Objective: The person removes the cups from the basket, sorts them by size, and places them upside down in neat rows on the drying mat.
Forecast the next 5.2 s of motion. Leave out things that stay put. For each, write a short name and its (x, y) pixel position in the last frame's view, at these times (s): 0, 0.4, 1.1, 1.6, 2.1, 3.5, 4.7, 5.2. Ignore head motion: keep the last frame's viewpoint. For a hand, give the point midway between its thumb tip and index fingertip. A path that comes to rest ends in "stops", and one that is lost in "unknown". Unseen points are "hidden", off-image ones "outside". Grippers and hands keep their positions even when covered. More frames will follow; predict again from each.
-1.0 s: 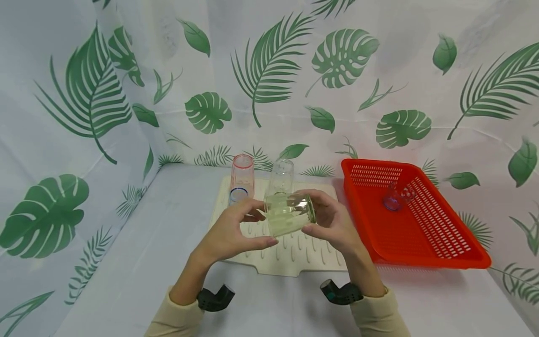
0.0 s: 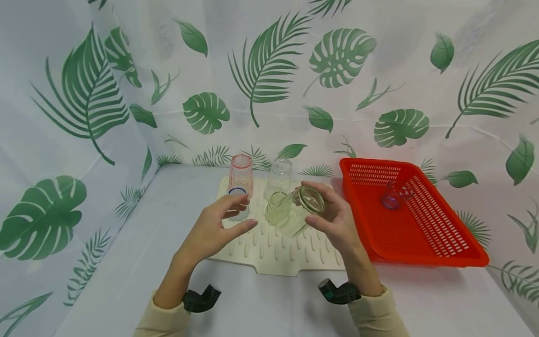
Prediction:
short green transparent cup: (293, 210) (291, 208) (278, 212) (267, 214) (250, 215) (234, 228) stops
left hand: (262, 210) (245, 213) (230, 227) (223, 235) (225, 240) unknown
right hand: (312, 199) (309, 198) (292, 204) (279, 206) (259, 207) (243, 219) (247, 216) (250, 210)

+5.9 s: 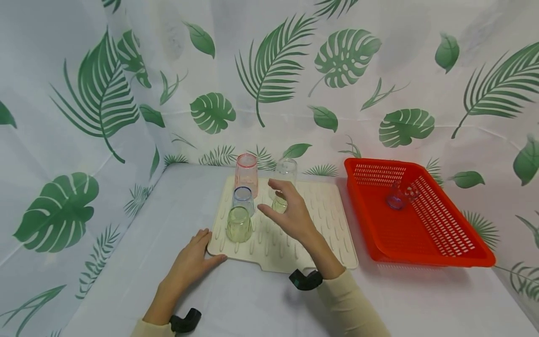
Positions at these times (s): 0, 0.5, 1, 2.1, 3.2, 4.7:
right hand: (273, 193) (300, 174) (329, 163) (395, 156) (418, 176) (410, 193)

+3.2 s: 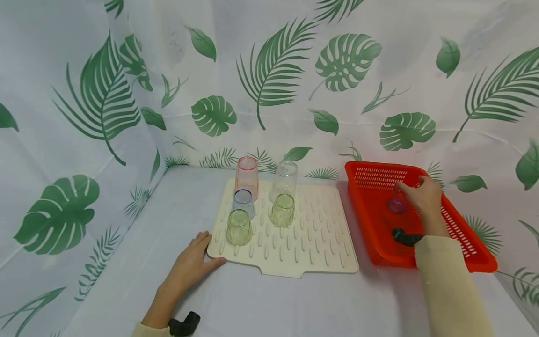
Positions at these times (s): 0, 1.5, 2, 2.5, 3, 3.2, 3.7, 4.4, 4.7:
short blue transparent cup: (401, 199) (398, 200) hidden hidden (396, 188) (396, 186) (390, 177) (376, 178) (371, 181)
right hand: (419, 180) (411, 197) unknown

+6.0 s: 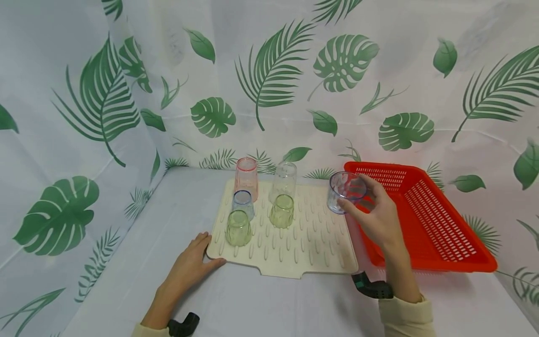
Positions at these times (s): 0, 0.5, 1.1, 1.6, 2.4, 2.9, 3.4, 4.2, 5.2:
short blue transparent cup: (345, 192) (325, 201) (305, 210) (301, 213) (293, 220) (286, 227) (283, 232) (277, 230) (285, 227)
right hand: (357, 188) (337, 198) (317, 209) (313, 211) (304, 217) (297, 224) (294, 228) (278, 240) (302, 220)

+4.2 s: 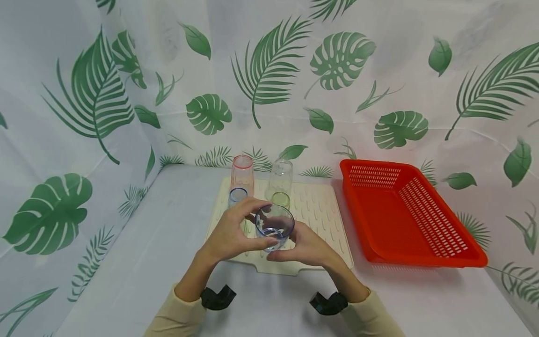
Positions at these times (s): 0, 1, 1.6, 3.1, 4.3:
short blue transparent cup: (274, 227) (282, 224) (287, 219) (280, 227) hidden
left hand: (283, 223) (281, 237) (271, 227) (226, 237) unknown
right hand: (274, 237) (299, 217) (302, 211) (290, 216) unknown

